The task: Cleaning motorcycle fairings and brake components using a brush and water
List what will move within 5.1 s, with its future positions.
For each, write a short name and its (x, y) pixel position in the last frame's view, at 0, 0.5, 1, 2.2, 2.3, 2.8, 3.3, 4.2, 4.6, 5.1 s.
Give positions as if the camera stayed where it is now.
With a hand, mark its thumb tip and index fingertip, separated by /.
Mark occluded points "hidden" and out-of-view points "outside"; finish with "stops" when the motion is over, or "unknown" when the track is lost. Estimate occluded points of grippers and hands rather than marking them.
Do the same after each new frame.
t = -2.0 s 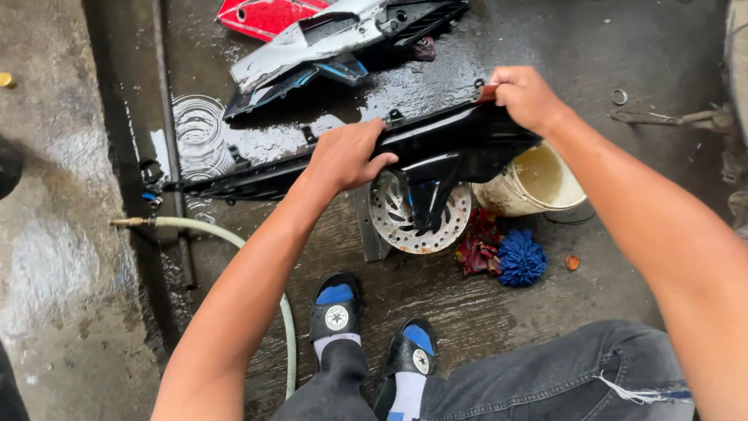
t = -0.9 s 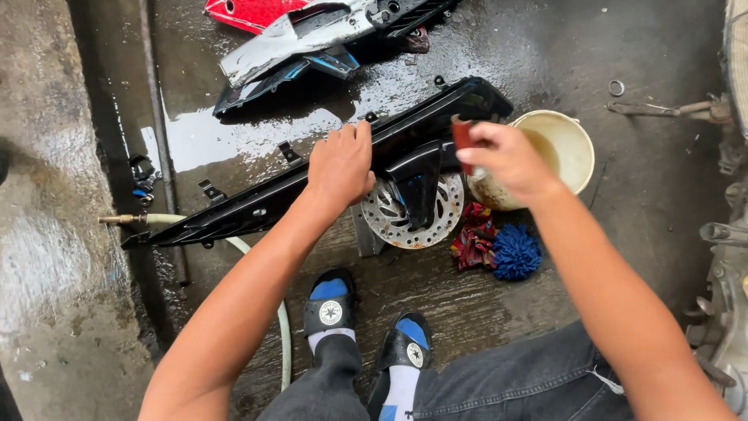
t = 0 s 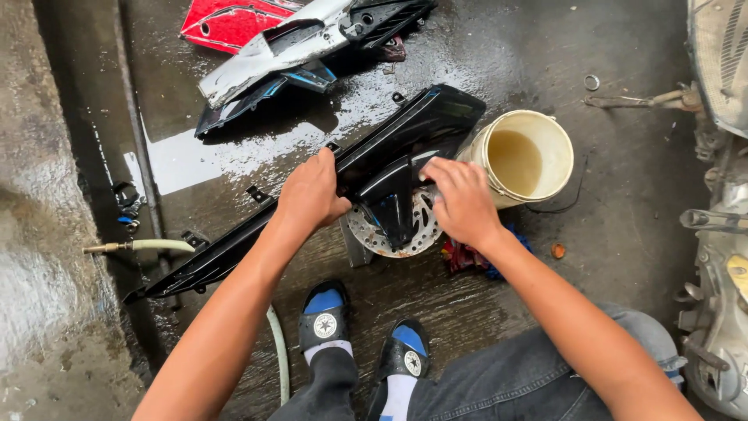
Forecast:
small red scrubbing block: (430, 172) (424, 173) (427, 168) (425, 177) (415, 179) (431, 164) (435, 165) (427, 181) (428, 180) (435, 177)
left hand: (340, 201)/(327, 172) (340, 210)/(321, 181) (342, 212)/(320, 182) (340, 210)/(319, 182) (341, 209)/(319, 181) (341, 210)/(319, 181) (341, 209)/(320, 183) (346, 212)/(325, 182) (341, 199)/(334, 151) (341, 202)/(351, 154)
right hand: (442, 194)/(426, 171) (433, 203)/(418, 171) (436, 194)/(423, 167) (436, 202)/(417, 179) (426, 207)/(409, 181) (437, 189)/(423, 162) (440, 192)/(430, 165) (429, 214)/(413, 192) (432, 211)/(416, 189) (444, 199)/(430, 180)

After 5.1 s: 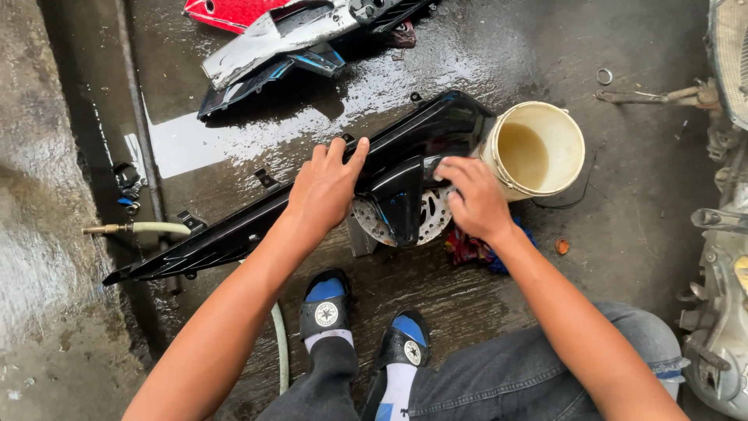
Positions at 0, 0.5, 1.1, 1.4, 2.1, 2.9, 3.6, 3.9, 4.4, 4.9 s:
small red scrubbing block: (444, 170) (447, 159) (436, 161) (432, 167) (445, 172) (439, 169) (431, 160) (433, 161) (442, 157) (454, 154)
left hand: (348, 192)/(360, 144) (337, 177)/(361, 142) (335, 174)/(363, 140) (337, 173)/(363, 139) (337, 173)/(363, 140) (338, 171)/(363, 140) (336, 173)/(362, 140) stops
right hand: (453, 192)/(439, 173) (452, 184)/(441, 159) (448, 188)/(429, 162) (444, 200)/(425, 172) (450, 211)/(432, 183) (442, 208)/(425, 179) (441, 196)/(426, 164) (445, 197)/(428, 164) (455, 187)/(436, 157) (462, 186)/(448, 156)

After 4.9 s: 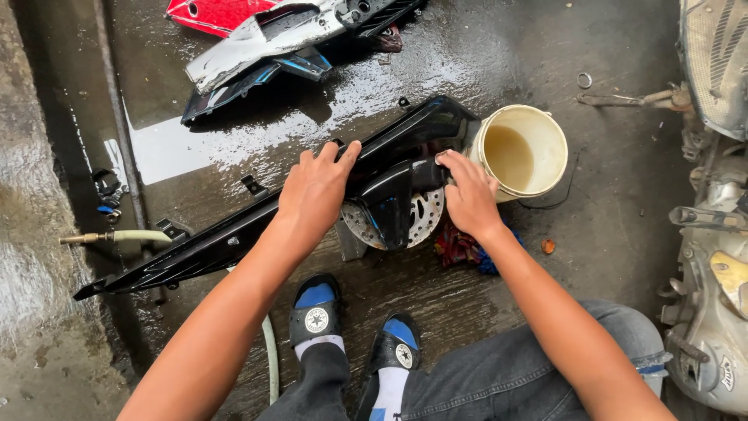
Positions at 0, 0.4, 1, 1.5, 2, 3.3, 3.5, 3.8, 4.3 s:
small red scrubbing block: (444, 158) (446, 160) (425, 176) (442, 175) (446, 181) (422, 180) (424, 162) (429, 161) (445, 156)
right hand: (453, 189)/(439, 160) (457, 190)/(440, 161) (438, 210)/(416, 183) (450, 208)/(434, 177) (441, 218)/(431, 189) (425, 211)/(415, 181) (428, 194)/(419, 163) (435, 192)/(424, 162) (448, 184)/(440, 158)

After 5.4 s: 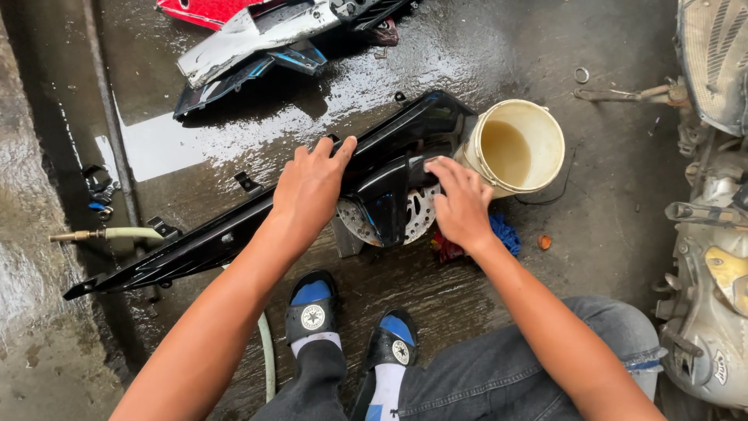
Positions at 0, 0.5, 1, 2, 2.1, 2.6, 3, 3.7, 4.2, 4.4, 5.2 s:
long glossy black fairing panel: (349, 167) (351, 167) (351, 168) (356, 166) (357, 167) (363, 162) (354, 165) (361, 157) stops
small red scrubbing block: (434, 165) (439, 170) (422, 181) (514, 162) (518, 153) (505, 129) (516, 172) (415, 130) (447, 163) (448, 151) (361, 186)
left hand: (323, 173)/(349, 140) (324, 173)/(350, 140) (323, 174)/(349, 140) (328, 173)/(355, 140) (331, 172)/(354, 141) (338, 169)/(359, 135) (328, 171)/(353, 139) (335, 183)/(344, 137) (330, 185)/(351, 137) (333, 172)/(354, 134) (335, 166)/(352, 132)
right hand: (441, 198)/(427, 166) (443, 204)/(431, 172) (424, 217)/(410, 185) (511, 144)/(502, 149) (513, 141)/(496, 142) (498, 123)/(481, 128) (510, 153)/(504, 159) (419, 143)/(402, 134) (440, 165)/(456, 157) (439, 159)/(441, 151) (387, 202)/(358, 182)

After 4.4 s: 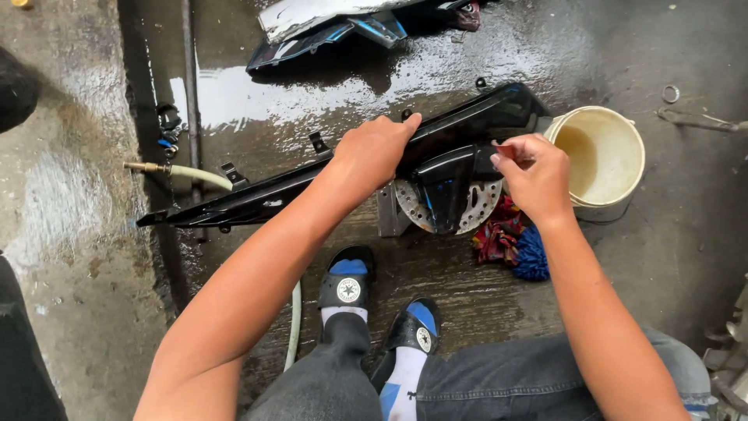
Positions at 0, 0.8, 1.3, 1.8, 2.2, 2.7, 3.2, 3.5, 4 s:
small red scrubbing block: (505, 152) (410, 174) (412, 174) (420, 168) (410, 176) (439, 174) (447, 161) (447, 196) (449, 221)
right hand: (493, 159)/(498, 151) (433, 194)/(408, 169) (432, 201)/(410, 171) (437, 195)/(420, 163) (428, 203)/(407, 173) (441, 212)/(419, 178) (457, 195)/(440, 159) (458, 232)/(439, 195) (460, 250)/(438, 220)

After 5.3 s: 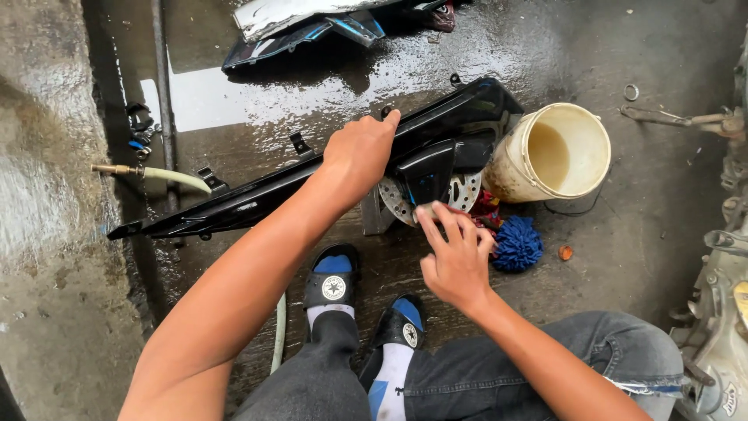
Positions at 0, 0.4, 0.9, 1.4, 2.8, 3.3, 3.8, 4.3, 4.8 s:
small red scrubbing block: (432, 213) (433, 193) (435, 187) (443, 159) (406, 190) (414, 194) (431, 169) stops
right hand: (435, 251)/(418, 209) (430, 236)/(417, 189) (433, 228)/(421, 184) (439, 204)/(436, 156) (412, 217)/(393, 186) (419, 216)/(392, 184) (421, 199)/(414, 159) (425, 193)/(407, 161) (424, 197)/(408, 164)

